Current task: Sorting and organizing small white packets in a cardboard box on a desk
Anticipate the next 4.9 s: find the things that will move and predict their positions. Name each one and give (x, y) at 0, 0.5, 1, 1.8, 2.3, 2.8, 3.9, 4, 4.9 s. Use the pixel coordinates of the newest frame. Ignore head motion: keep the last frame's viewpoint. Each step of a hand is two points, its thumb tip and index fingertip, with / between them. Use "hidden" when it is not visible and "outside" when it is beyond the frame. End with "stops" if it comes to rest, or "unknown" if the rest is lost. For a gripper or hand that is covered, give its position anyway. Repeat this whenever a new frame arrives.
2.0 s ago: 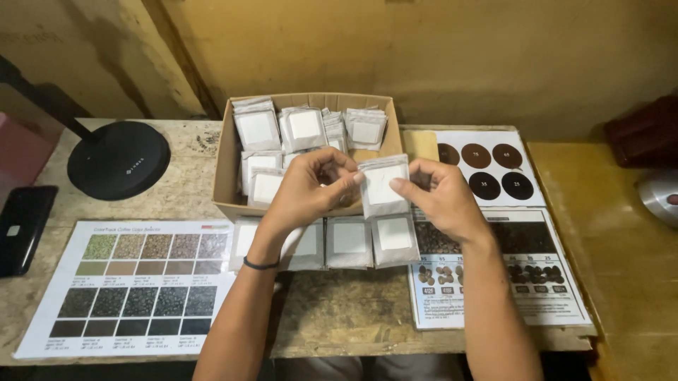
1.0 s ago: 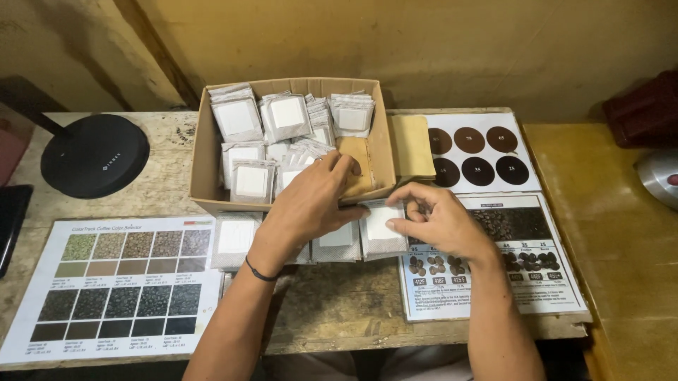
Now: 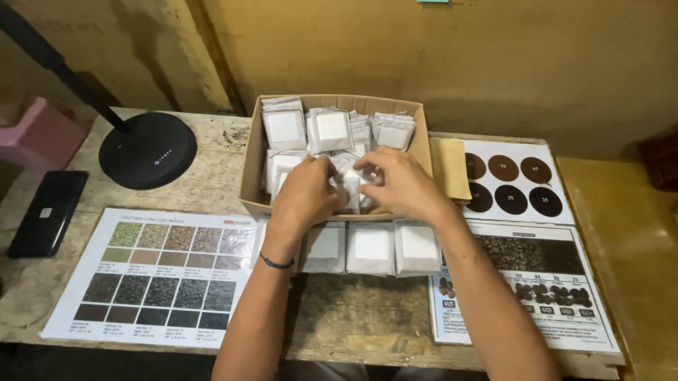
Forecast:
small white packet: (342, 183) (340, 182) (345, 181) (383, 167) (389, 175) (397, 185) (404, 185) (404, 184) (426, 243)
left hand: (331, 191)/(332, 178) (333, 189)/(333, 176) (342, 197)/(335, 183) (389, 200)/(376, 161) (377, 178)/(380, 173) (382, 193)/(365, 193) (400, 193)/(385, 160) (396, 189)/(381, 156) (419, 249)/(404, 238)
right hand: (365, 193)/(357, 172) (353, 207)/(353, 180) (358, 195)/(360, 184) (398, 158)/(396, 151) (405, 169)/(409, 166) (406, 168)/(406, 163) (418, 184)/(431, 163) (422, 179)/(433, 161) (426, 200)/(439, 194)

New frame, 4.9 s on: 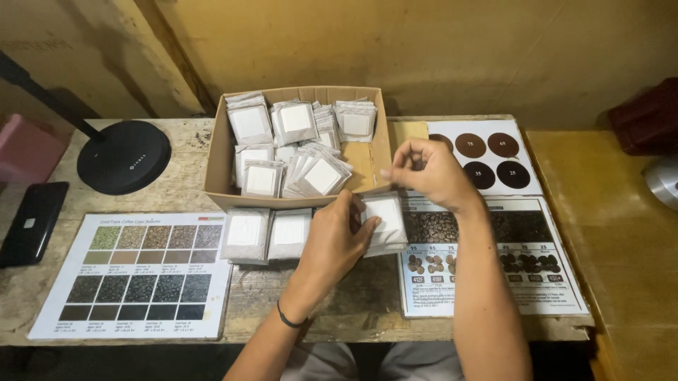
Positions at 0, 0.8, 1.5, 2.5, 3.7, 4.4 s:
small white packet: (323, 176) (323, 176) (323, 171) (346, 166) (356, 148) (326, 225)
left hand: (376, 225)/(361, 215) (374, 226)/(374, 209) (323, 181)/(313, 165) (342, 160)/(346, 151) (334, 138)/(329, 154) (318, 226)/(309, 235)
right hand: (377, 176)/(390, 170) (379, 183)/(397, 174) (358, 167)/(360, 165) (350, 161)/(351, 152) (362, 158)/(366, 156) (353, 158)/(355, 168)

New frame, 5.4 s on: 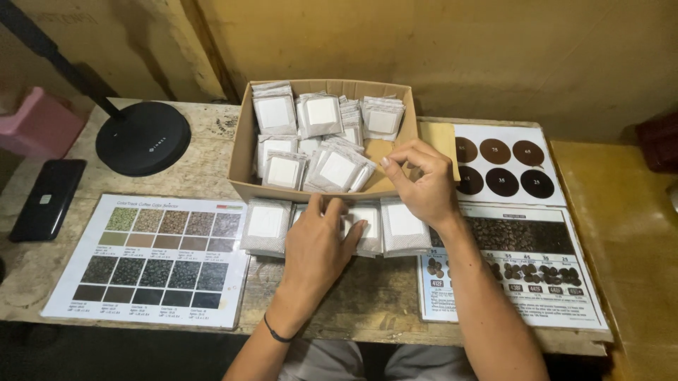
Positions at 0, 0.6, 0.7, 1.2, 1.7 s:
small white packet: (339, 169) (339, 169) (339, 169) (346, 164) (361, 148)
left hand: (361, 225)/(343, 214) (367, 217)/(365, 210) (353, 183)/(349, 174) (352, 180)/(330, 147) (363, 144)/(347, 143)
right hand: (381, 158)/(383, 167) (377, 174)/(385, 174) (376, 174)/(384, 173) (378, 174)/(384, 174) (381, 166)/(390, 155)

